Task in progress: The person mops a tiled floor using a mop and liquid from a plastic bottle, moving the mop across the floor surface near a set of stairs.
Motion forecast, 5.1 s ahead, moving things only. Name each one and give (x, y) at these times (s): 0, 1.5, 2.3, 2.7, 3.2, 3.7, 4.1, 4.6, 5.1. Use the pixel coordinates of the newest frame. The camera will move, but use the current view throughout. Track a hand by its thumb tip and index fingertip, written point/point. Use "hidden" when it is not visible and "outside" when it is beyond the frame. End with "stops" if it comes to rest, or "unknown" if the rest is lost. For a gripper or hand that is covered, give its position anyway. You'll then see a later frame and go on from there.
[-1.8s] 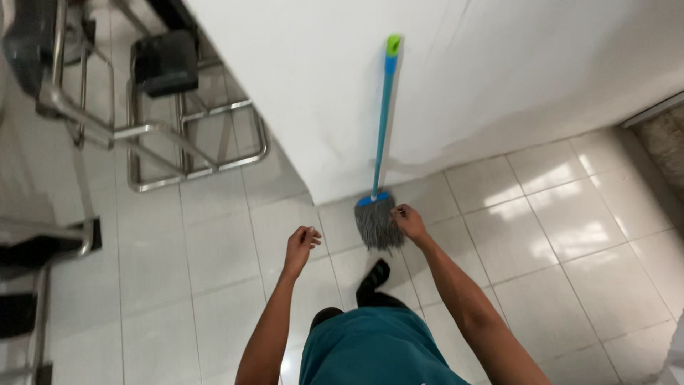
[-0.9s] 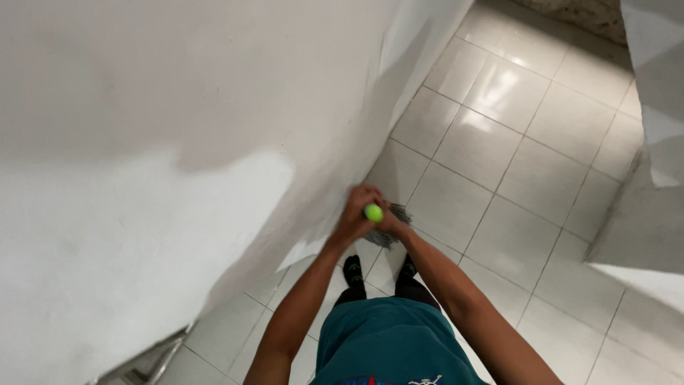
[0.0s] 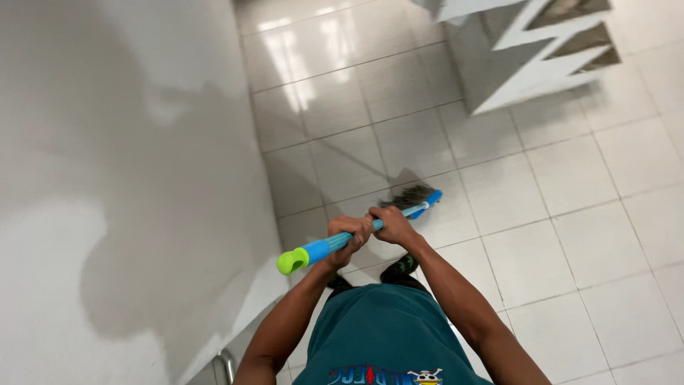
blue-handled string mop: (378, 225) (460, 121) (492, 163) (592, 187) outside outside outside outside outside
plastic bottle with blue cap: hidden outside outside outside (667, 57) outside outside outside outside
left hand: (365, 239)/(355, 245) (521, 41)/(517, 30) outside (588, 16)/outside (664, 83)/(662, 62) outside outside outside outside
right hand: (369, 220)/(371, 219) outside (553, 94)/(548, 108) outside outside outside outside outside outside

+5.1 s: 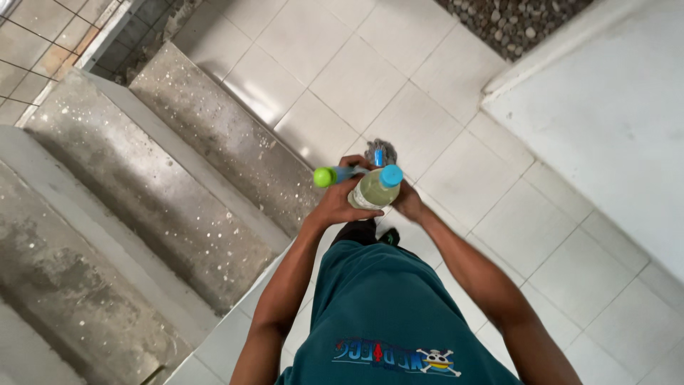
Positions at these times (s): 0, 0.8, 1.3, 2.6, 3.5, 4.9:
blue-handled string mop: (361, 168) (304, 53) outside outside outside (376, 83)
plastic bottle with blue cap: (374, 189) (430, 71) outside outside outside (474, 9)
left hand: (380, 216)/(380, 178) (263, 30)/(272, 35) outside/(288, 9) outside outside/(294, 2) (382, 75)/(384, 89)
right hand: (385, 187)/(369, 173) (418, 94)/(423, 66) outside outside outside (463, 13)/(469, 16)

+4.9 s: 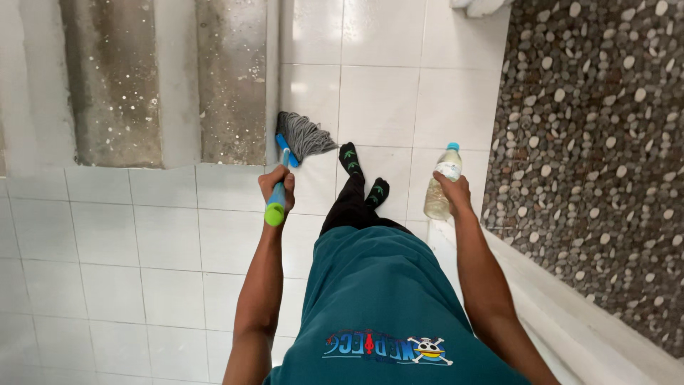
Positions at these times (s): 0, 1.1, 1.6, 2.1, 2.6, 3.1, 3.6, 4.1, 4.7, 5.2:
blue-handled string mop: (283, 171) (227, 218) (195, 298) (249, 325) (246, 367) outside (209, 379) (225, 375) (233, 382) outside
plastic bottle with blue cap: (444, 182) (371, 229) (359, 255) (384, 301) (363, 318) (339, 331) (359, 359) (384, 369) (372, 359) (352, 360)
left hand: (292, 172)/(287, 180) (220, 224)/(223, 232) (186, 304)/(193, 311) (244, 334)/(248, 336) (242, 370)/(244, 373) outside (202, 371)/(200, 382) (218, 369)/(217, 379) (227, 379)/outside outside
right hand: (435, 174)/(442, 179) (358, 226)/(368, 223) (347, 251)/(356, 248) (371, 300)/(381, 294) (351, 317)/(361, 308) (327, 330)/(335, 321) (349, 354)/(357, 349) (375, 363)/(386, 361) (360, 359)/(376, 351) (340, 365)/(357, 348)

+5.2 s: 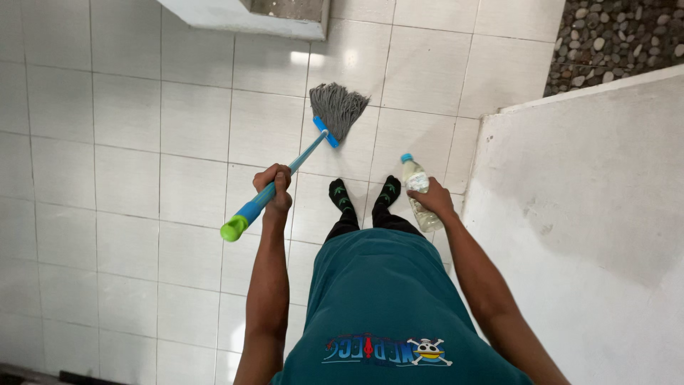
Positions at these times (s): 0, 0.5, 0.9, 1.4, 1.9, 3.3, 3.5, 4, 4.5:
blue-handled string mop: (296, 165) (268, 180) (259, 173) (253, 184) (259, 221) (85, 282) (52, 285) (4, 298) outside
plastic bottle with blue cap: (420, 194) (429, 199) (445, 248) (400, 236) (404, 295) (354, 318) (326, 303) (202, 240) (68, 99)
left hand: (282, 168)/(282, 183) (268, 180)/(266, 190) (258, 165)/(254, 177) (247, 174)/(242, 187) (261, 215)/(254, 223) (24, 296)/(41, 305) outside outside outside
right hand: (408, 193)/(423, 186) (415, 197)/(431, 192) (431, 239)/(445, 247) (387, 233)/(407, 228) (396, 286)/(408, 293) (345, 307)/(362, 313) (314, 296)/(331, 296) (192, 249)/(205, 234) (58, 111)/(60, 84)

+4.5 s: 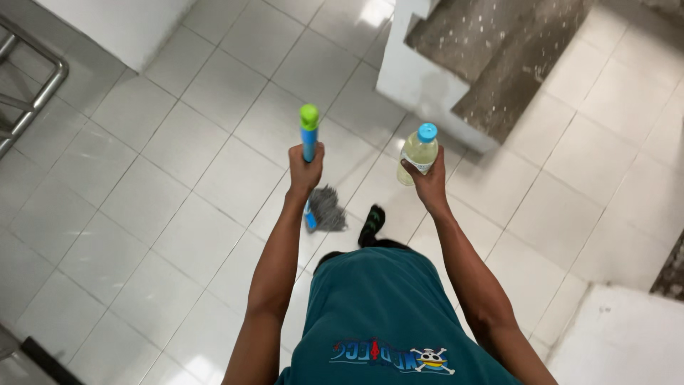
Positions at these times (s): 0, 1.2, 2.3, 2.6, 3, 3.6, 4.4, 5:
blue-handled string mop: (310, 176) outside outside outside (514, 91) (664, 58) outside outside
plastic bottle with blue cap: (418, 156) outside outside outside outside hidden hidden hidden
left hand: (322, 143)/(315, 159) outside outside outside outside/(528, 11) outside outside outside
right hand: (404, 161)/(423, 143) outside (322, 9)/outside (381, 56)/(387, 54) (490, 133)/(490, 142) (599, 126)/(597, 133) outside outside

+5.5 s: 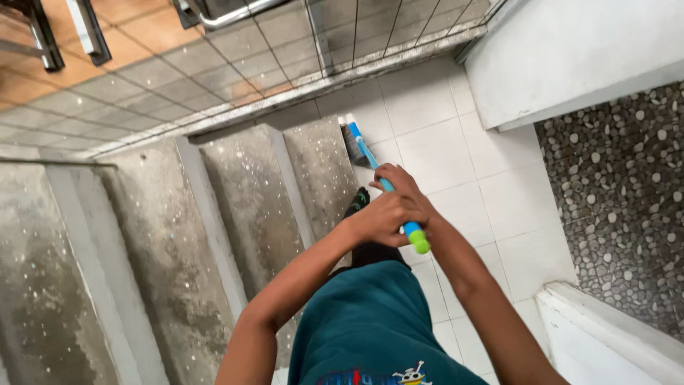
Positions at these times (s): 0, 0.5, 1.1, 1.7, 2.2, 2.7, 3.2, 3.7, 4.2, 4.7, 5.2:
blue-handled string mop: (383, 180) (402, 136) (403, 87) (393, 99) (413, 86) (371, 98) (360, 106) (419, 103) (386, 94) (356, 114) (398, 127)
left hand: (422, 238)/(421, 228) (407, 158)/(413, 143) (440, 78)/(416, 85) (393, 111)/(376, 112) (407, 98)/(395, 104) (385, 123)/(374, 127) (372, 128)/(362, 131) (405, 121)/(392, 124) (381, 108)/(369, 110) (370, 136)/(359, 140) (382, 151)/(369, 151)
right hand: (371, 180)/(375, 168) (403, 136)/(389, 138) (393, 101)/(399, 94) (384, 112)/(387, 114) (405, 98)/(409, 97) (363, 118)/(363, 116) (354, 125)/(355, 122) (420, 116)/(421, 112) (382, 113)/(383, 111) (345, 130)/(347, 125) (392, 151)/(393, 147)

